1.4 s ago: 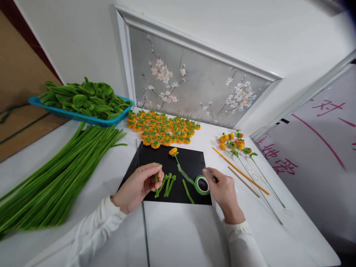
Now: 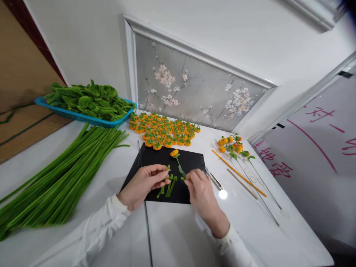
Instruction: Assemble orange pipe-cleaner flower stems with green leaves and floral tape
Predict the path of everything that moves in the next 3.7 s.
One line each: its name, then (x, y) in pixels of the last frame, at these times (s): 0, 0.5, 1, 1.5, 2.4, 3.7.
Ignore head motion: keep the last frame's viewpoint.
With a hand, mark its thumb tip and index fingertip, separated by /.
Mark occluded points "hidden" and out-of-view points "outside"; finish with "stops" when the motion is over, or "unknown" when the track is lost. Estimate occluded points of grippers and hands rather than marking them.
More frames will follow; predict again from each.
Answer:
short green pipe-cleaner length: (184, 179) (172, 179) (174, 178) (173, 178) (170, 180) (171, 180)
left hand: (171, 172)/(171, 171) (173, 174)/(173, 176) (174, 174)/(176, 180) (174, 175)/(176, 183) (174, 175)/(173, 183) (171, 175)/(172, 186)
right hand: (189, 178)/(186, 184) (179, 173)/(176, 178) (178, 175)/(173, 174) (175, 174)/(173, 173) (176, 173)/(171, 175) (174, 177)/(174, 182)

